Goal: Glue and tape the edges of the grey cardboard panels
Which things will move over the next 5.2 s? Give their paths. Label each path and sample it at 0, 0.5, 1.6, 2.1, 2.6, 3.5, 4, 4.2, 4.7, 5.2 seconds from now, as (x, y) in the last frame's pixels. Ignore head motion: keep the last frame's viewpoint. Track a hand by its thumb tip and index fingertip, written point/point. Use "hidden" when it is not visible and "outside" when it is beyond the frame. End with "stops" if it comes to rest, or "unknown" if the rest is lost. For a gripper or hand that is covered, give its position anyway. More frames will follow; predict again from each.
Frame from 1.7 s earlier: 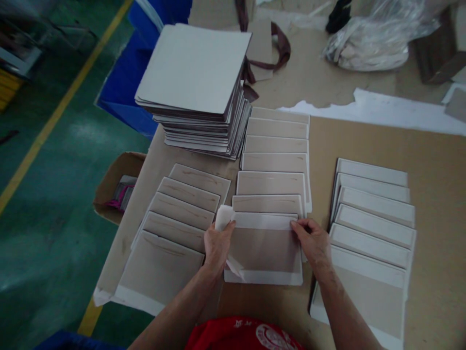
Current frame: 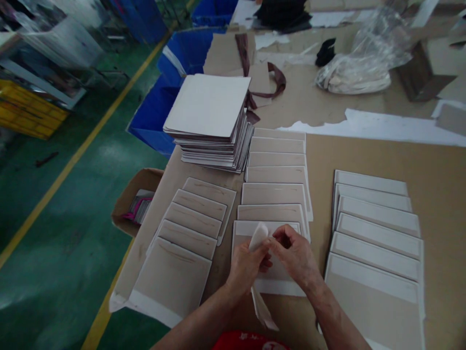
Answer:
bunch of white tape strips: (257, 255) (244, 249) (233, 218) (231, 217) (227, 225) (233, 217) (236, 215) stops
white tape strip: hidden (270, 230) (265, 203) (263, 200) (241, 188) (263, 206) (263, 203) (263, 203) (265, 200) (266, 199)
left hand: (271, 240)/(269, 250) (259, 241)/(256, 241) (243, 212)/(241, 218) (241, 212)/(239, 215) (240, 215)/(241, 206) (244, 216)/(240, 218) (243, 213)/(241, 216) stops
right hand: (265, 239)/(275, 242) (289, 229)/(287, 232) (297, 211)/(302, 217) (293, 210)/(298, 216) (275, 228)/(278, 236) (295, 217)/(301, 223) (292, 213)/(299, 220) (293, 213)/(299, 219) (292, 210)/(297, 219) (292, 208)/(300, 215)

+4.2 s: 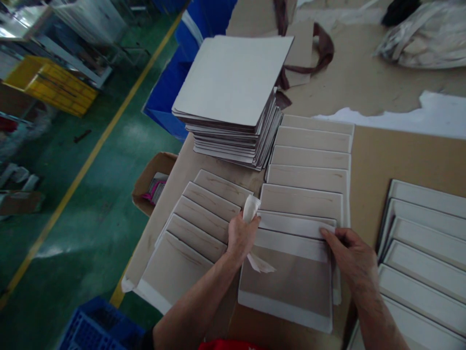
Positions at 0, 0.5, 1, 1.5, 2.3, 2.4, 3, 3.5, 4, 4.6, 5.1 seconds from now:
bunch of white tape strips: (250, 220) (250, 220) (250, 218) (238, 217) (270, 252) (271, 254) (271, 258) (273, 262) (274, 261) (258, 237) (259, 227)
white tape strip: hidden hidden hidden hidden hidden hidden hidden hidden (296, 236) (307, 221) (303, 212)
left hand: (259, 217)/(255, 221) (259, 216)/(255, 221) (258, 216)/(254, 219) (252, 217)/(246, 216) (299, 245)/(287, 243) (298, 249)/(288, 244) (301, 249)/(293, 244) (297, 250)/(291, 243) (301, 259)/(294, 248) (274, 219)/(264, 217) (274, 211)/(266, 204)
right hand: (324, 230)/(329, 237) (323, 227)/(328, 237) (323, 223)/(332, 232) (349, 229)/(353, 231) (288, 238)/(289, 249) (292, 237)/(293, 251) (295, 234)/(304, 247) (322, 231)/(312, 226) (304, 241)/(307, 249) (347, 220)/(347, 224) (341, 210)/(342, 213)

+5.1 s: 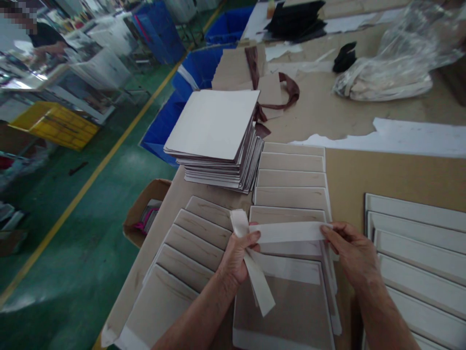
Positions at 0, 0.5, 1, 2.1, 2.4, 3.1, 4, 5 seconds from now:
bunch of white tape strips: (248, 253) (243, 234) (243, 216) (243, 212) (243, 212) (243, 209) (256, 244) (250, 194)
white tape strip: (289, 232) (288, 227) (287, 221) (284, 218) stops
white tape strip: hidden hidden hidden hidden hidden hidden (294, 229) (289, 195)
left hand: (259, 235)/(254, 227) (257, 224)/(253, 224) (259, 215)/(252, 214) (258, 212)/(251, 211) (259, 211)/(251, 211) (254, 210)/(247, 208) (275, 234)/(271, 230) (261, 193)/(256, 190)
right hand: (323, 228)/(327, 230) (323, 224)/(328, 226) (318, 220)/(323, 226) (316, 217)/(319, 224) (315, 215)/(320, 224) (325, 215)/(330, 218) (322, 218)/(322, 224) (318, 195)/(321, 201)

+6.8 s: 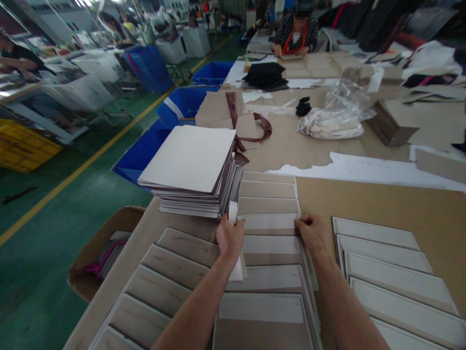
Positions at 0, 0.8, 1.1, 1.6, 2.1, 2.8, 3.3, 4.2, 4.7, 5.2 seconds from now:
bunch of white tape strips: (233, 221) (234, 222) (216, 237) (213, 255) (220, 245) (236, 225) (236, 224) (244, 227) (260, 209) (253, 216)
white tape strip: (269, 222) (261, 221) (265, 218) (266, 221) (266, 222) (269, 221) (270, 220) (274, 223) (286, 221) (328, 228)
left hand: (240, 220)/(236, 219) (237, 222)/(232, 218) (223, 238)/(220, 237) (216, 256)/(218, 252) (222, 248)/(224, 245) (240, 219)/(237, 217) (242, 216)/(239, 215) (251, 228)/(249, 229) (278, 217)/(271, 215) (280, 219)/(266, 216)
right hand: (298, 221)/(300, 224) (279, 217)/(284, 217) (281, 216)/(284, 218) (255, 224)/(251, 221) (248, 232)/(242, 228) (247, 236)/(243, 236) (248, 236)/(243, 237) (293, 236)/(299, 230) (299, 229)/(285, 232) (307, 244)/(309, 236)

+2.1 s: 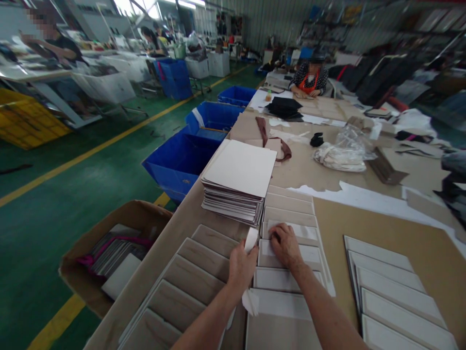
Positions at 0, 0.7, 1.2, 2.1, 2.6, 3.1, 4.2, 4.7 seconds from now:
bunch of white tape strips: (251, 244) (263, 229) (262, 229) (278, 230) (303, 214) (305, 217) (265, 234) (265, 228)
white tape strip: (293, 229) (294, 229) (294, 228) (303, 230) (318, 228) (362, 232) (299, 240) (293, 232)
left hand: (255, 247)/(254, 245) (267, 224)/(263, 222) (269, 222)/(264, 222) (285, 231)/(282, 233) (319, 222)/(312, 221) (328, 222)/(312, 219) (276, 236)/(270, 240) (272, 228)/(267, 230)
right hand: (276, 237)/(270, 232) (275, 240)/(271, 240) (275, 240)/(271, 240) (319, 244)/(322, 239) (324, 238)/(312, 239) (334, 249)/(335, 243) (327, 241)/(325, 244) (316, 230)/(320, 231)

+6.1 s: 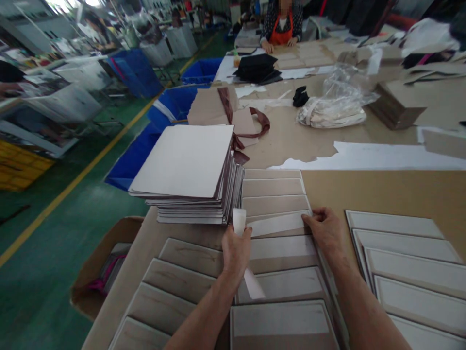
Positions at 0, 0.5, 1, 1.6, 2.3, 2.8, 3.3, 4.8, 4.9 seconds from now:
bunch of white tape strips: (240, 229) (238, 229) (238, 228) (238, 226) (250, 228) (247, 222) (267, 274) (256, 266) (257, 265)
left hand: (248, 228)/(245, 229) (246, 225)/(241, 225) (244, 225)/(239, 223) (244, 225)/(239, 224) (244, 230)/(248, 223) (249, 224)/(246, 222) (275, 276)/(281, 291) (280, 250)/(271, 243) (283, 253)/(277, 242)
right hand: (304, 215)/(312, 214) (304, 215)/(312, 216) (304, 216)/(311, 218) (303, 215)/(310, 216) (304, 214)/(307, 217) (299, 216)/(307, 215) (285, 275)/(281, 262) (309, 220)/(302, 220) (308, 219)/(300, 218)

